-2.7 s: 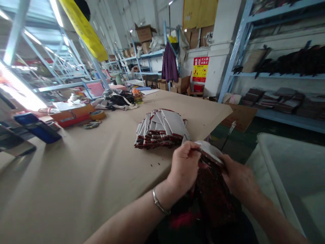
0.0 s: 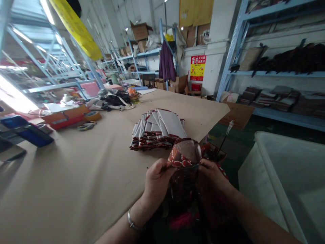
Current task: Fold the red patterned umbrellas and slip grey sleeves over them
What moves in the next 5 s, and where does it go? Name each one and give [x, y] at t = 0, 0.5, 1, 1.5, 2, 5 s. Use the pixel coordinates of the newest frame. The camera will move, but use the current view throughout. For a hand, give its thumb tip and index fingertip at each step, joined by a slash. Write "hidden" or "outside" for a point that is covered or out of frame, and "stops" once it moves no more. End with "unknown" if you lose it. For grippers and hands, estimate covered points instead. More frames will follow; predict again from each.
red patterned sleeve with grey lining: [184, 163] [211, 174] [212, 190] [212, 190] hidden hidden
red patterned sleeve with grey lining: [172, 124] [172, 124] [174, 123] [180, 143] [197, 178] [211, 172]
left hand: [174, 168]/[170, 172] [173, 136]/[173, 137] [170, 132]/[169, 134] [168, 140]/[165, 144] [198, 176]/[193, 176] [132, 138]/[134, 143]
right hand: [197, 167]/[195, 167] [218, 166]/[217, 166] [181, 135]/[179, 129] [191, 140]/[190, 140] [221, 205]/[217, 204] [220, 171]/[220, 171]

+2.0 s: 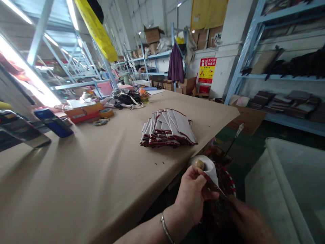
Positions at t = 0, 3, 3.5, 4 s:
stack of grey sleeves with red trim: [167, 129] [167, 129] [163, 128] [157, 138]
red patterned sleeve with grey lining: [207, 173] [218, 173] [212, 189] [212, 189]
left hand: [207, 174]/[200, 173] [143, 135]/[144, 139] [151, 137]/[151, 138] [144, 152]/[145, 147]
right hand: [227, 205]/[223, 205] [226, 174]/[226, 174] [181, 130]/[183, 126] [171, 145]/[172, 136]

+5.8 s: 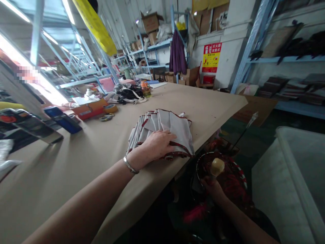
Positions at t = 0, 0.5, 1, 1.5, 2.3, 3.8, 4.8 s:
red patterned sleeve with grey lining: [180, 134] [183, 132] [183, 127] [183, 135] [253, 172] [207, 164] [223, 180]
left hand: [175, 147]/[176, 144] [174, 140]/[173, 144] [177, 138]/[177, 142] [178, 138]/[183, 140] [249, 184]/[237, 178] [196, 174]/[196, 174] [179, 139]/[178, 138]
right hand: [202, 180]/[205, 185] [216, 173]/[212, 163] [189, 138]/[188, 141] [183, 142]/[192, 143] [272, 208]/[261, 196] unknown

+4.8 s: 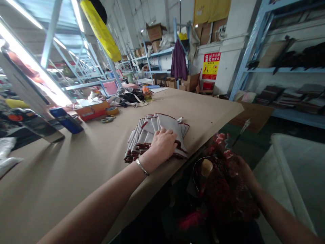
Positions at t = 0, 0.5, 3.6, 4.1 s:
red patterned sleeve with grey lining: [214, 181] [224, 192] hidden hidden
red patterned sleeve with grey lining: [170, 129] [178, 134] [248, 160] [221, 191]
left hand: [176, 142]/[175, 141] [175, 135]/[174, 139] [172, 154]/[176, 154] [169, 150]/[169, 154]

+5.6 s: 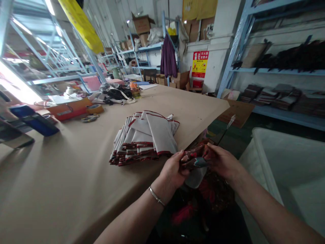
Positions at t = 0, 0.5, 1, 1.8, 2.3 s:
red patterned sleeve with grey lining: [196, 165] [196, 173] [189, 176] [218, 157] [208, 190]
left hand: [185, 152]/[185, 156] [184, 177]/[183, 172] [172, 181]/[170, 184] [162, 154]/[165, 151] [164, 142]/[164, 145]

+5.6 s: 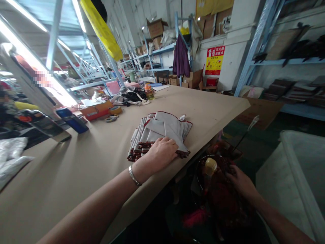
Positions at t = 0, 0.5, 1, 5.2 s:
red patterned sleeve with grey lining: [227, 188] [224, 200] [224, 200] hidden
red patterned sleeve with grey lining: [170, 131] [169, 130] [189, 127] [225, 188]
left hand: [176, 152]/[175, 153] [171, 146]/[170, 148] [171, 137]/[173, 137] [151, 144]/[155, 144]
right hand: [227, 170]/[228, 166] [176, 147]/[178, 144] [217, 129]/[211, 120] [231, 177]/[232, 178]

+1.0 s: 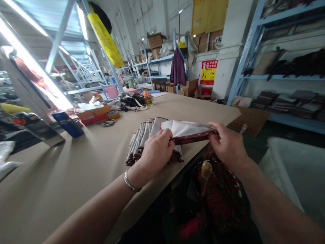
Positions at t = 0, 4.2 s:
red patterned sleeve with grey lining: [188, 132] [221, 192]
left hand: [172, 141]/[173, 141] [151, 149]/[155, 148]
right hand: [212, 135]/[207, 127] [226, 181]/[227, 182]

